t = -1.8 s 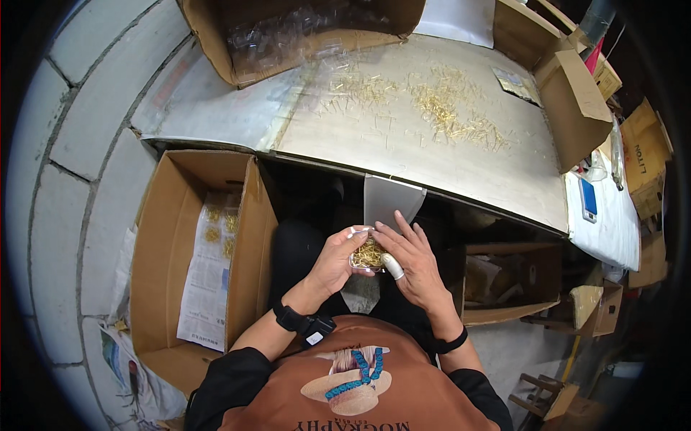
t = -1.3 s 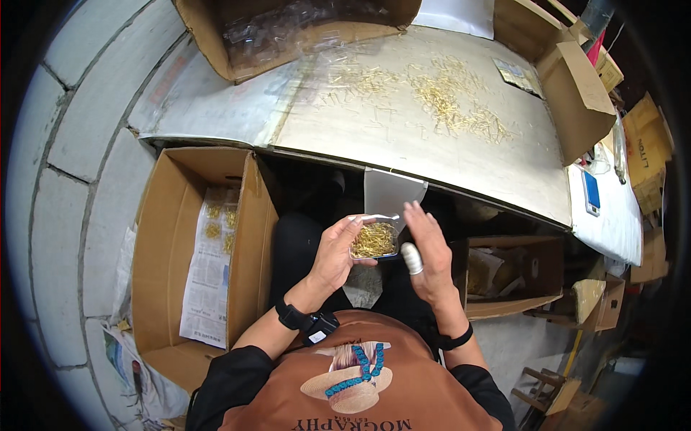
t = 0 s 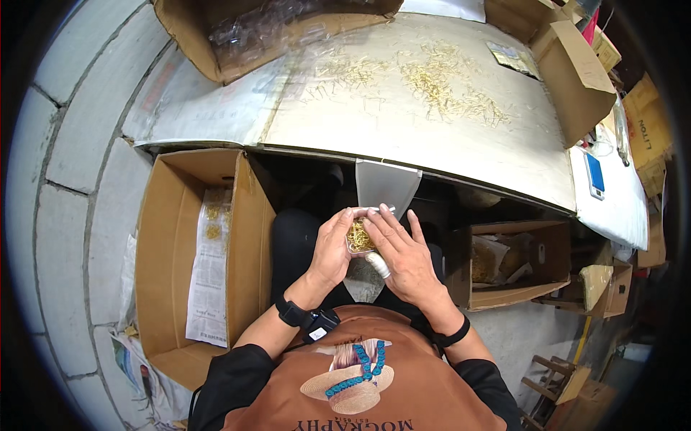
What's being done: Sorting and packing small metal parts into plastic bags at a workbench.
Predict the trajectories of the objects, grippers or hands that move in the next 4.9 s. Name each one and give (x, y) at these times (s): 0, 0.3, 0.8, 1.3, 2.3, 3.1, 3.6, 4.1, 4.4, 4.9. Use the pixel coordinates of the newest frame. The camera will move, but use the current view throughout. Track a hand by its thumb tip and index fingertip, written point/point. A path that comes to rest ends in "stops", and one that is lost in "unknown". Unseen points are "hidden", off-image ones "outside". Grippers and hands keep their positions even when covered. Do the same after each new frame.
clear plastic box of gold pins: (365, 234) (347, 212) (158, 232) (211, 262) hidden (205, 250) stops
clear plastic box of gold pins: hidden hidden hidden hidden hidden (277, 134) (322, 225) (375, 245) stops
left hand: (344, 210)/(366, 210) (325, 183)/(347, 188) (158, 226)/(167, 222) (216, 270)/(217, 268) (227, 130)/(228, 133) (278, 115)/(275, 110) (302, 219)/(315, 215) (361, 221)/(377, 224) stops
right hand: (378, 255)/(371, 223) (421, 225)/(427, 199) (410, 226)/(407, 200) (369, 225)/(351, 199) (437, 115)/(436, 94) (399, 136)/(407, 109) (411, 134)/(413, 111) (382, 184)/(389, 154) (405, 153)/(403, 134) (402, 191)/(392, 165)

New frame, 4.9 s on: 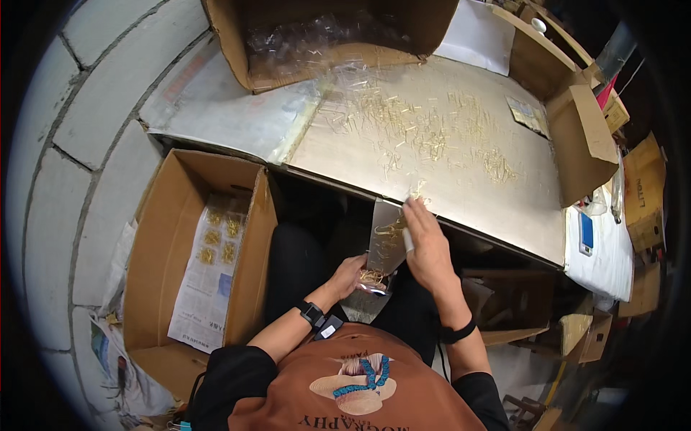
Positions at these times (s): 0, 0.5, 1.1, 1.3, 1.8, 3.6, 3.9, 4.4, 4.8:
clear plastic box of gold pins: (374, 281) (370, 278) (357, 280) (355, 270) (361, 264) (380, 279) (375, 279) (358, 287) (364, 282)
left hand: (366, 255)/(379, 259) (364, 257)/(379, 264) (352, 262)/(359, 265) (350, 253)/(360, 254) (350, 274)/(362, 248) (372, 254)/(384, 263) (366, 250)/(382, 261) (357, 263)/(368, 274) (367, 265)/(373, 266)
right hand: (414, 233)/(409, 207) (383, 295)/(372, 280) (403, 275)/(400, 261) (378, 284)/(377, 258) (391, 265)/(387, 255) (390, 194)/(392, 168) (417, 266)/(410, 249) (379, 298)/(366, 282) (390, 265)/(389, 251)

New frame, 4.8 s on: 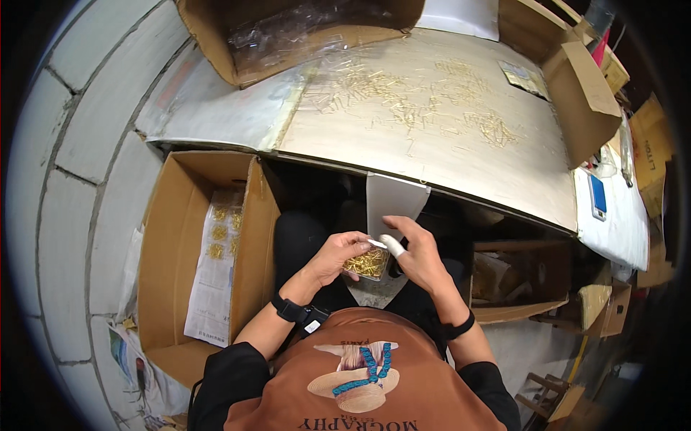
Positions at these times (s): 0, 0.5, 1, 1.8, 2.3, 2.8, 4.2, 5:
clear plastic box of gold pins: (366, 261) (364, 245) (367, 247) (362, 235) (339, 214) (200, 243) (269, 280) (269, 280)
left hand: (367, 242)/(374, 244) (362, 230)/(371, 229) (367, 234)/(373, 229) (347, 215)/(368, 217) (326, 186)/(346, 192) (199, 237)/(206, 236) (225, 246)/(221, 255) (224, 250)/(222, 252)
right hand: (390, 240)/(387, 226) (386, 239)/(382, 229) (390, 235)/(392, 236) (366, 265)/(360, 231) (363, 248)/(360, 210) (403, 233)/(394, 198) (357, 231)/(338, 215) (348, 243)/(334, 232)

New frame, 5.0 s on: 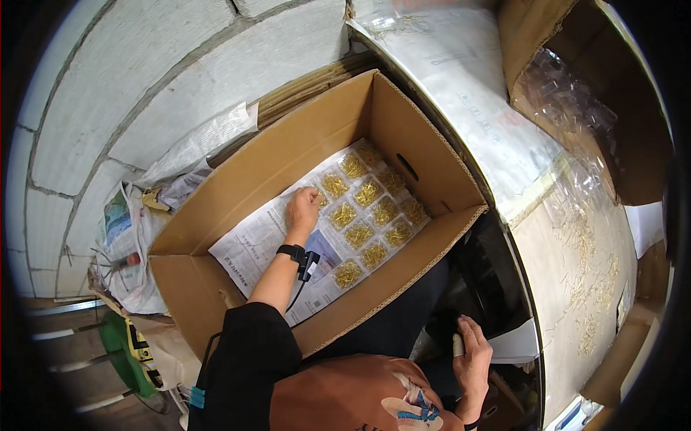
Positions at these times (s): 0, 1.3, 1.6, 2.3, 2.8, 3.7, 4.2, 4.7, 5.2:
clear plastic box of gold pins: hidden hidden hidden hidden (566, 141) (504, 345) (435, 328) (453, 346) (453, 351)
left hand: (321, 198)/(317, 197) (329, 194)/(329, 193) (322, 191)/(319, 193) (560, 166)/(563, 150) (563, 170)/(570, 152) (510, 327)/(514, 322) (452, 308)/(445, 316) (476, 320)/(473, 333) (461, 323)/(458, 338)
right hand: (463, 338)/(464, 322) (451, 341)/(452, 327) (454, 345)/(456, 328) (553, 273)/(568, 247) (559, 349)/(574, 353) (521, 343)/(535, 336) (582, 300)/(594, 290) (527, 352)/(545, 336) (470, 372)/(481, 359)

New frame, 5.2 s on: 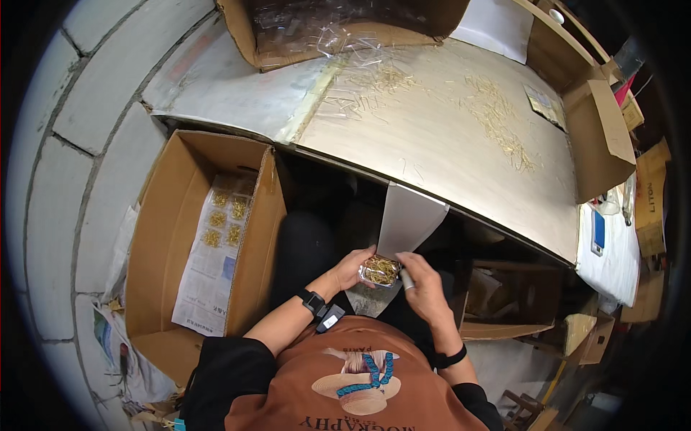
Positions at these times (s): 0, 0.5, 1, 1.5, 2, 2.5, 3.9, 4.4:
left hand: (373, 244)/(388, 259) (373, 282)/(383, 262) (373, 272)/(381, 257) (360, 247)/(374, 258) (381, 240)/(395, 253) (367, 249)/(379, 257) (363, 242)/(374, 251) (373, 244)/(386, 257)
right hand: (407, 274)/(401, 256) (415, 165)/(410, 151) (398, 147)/(399, 123) (392, 155)/(393, 132) (458, 252)/(453, 233) (405, 277)/(406, 266) (446, 194)/(462, 170) (445, 260)/(444, 240)

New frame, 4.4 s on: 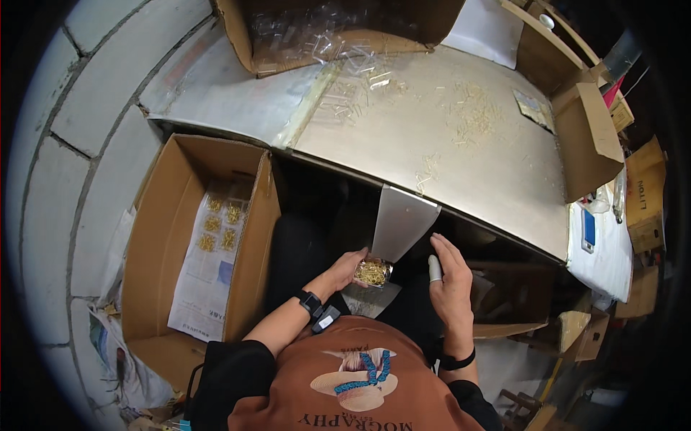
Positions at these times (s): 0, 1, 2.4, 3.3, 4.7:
clear plastic box of gold pins: (371, 273) (368, 264) (346, 237) (233, 265) hidden
left hand: (366, 247)/(379, 259) (365, 241)/(375, 245) (345, 219)/(353, 214) (218, 257)/(226, 253) (377, 92)/(369, 85)
right hand: (437, 259)/(436, 239) (376, 278)/(379, 259) (359, 237)/(367, 203) (348, 246)/(337, 221) (439, 140)/(447, 116)

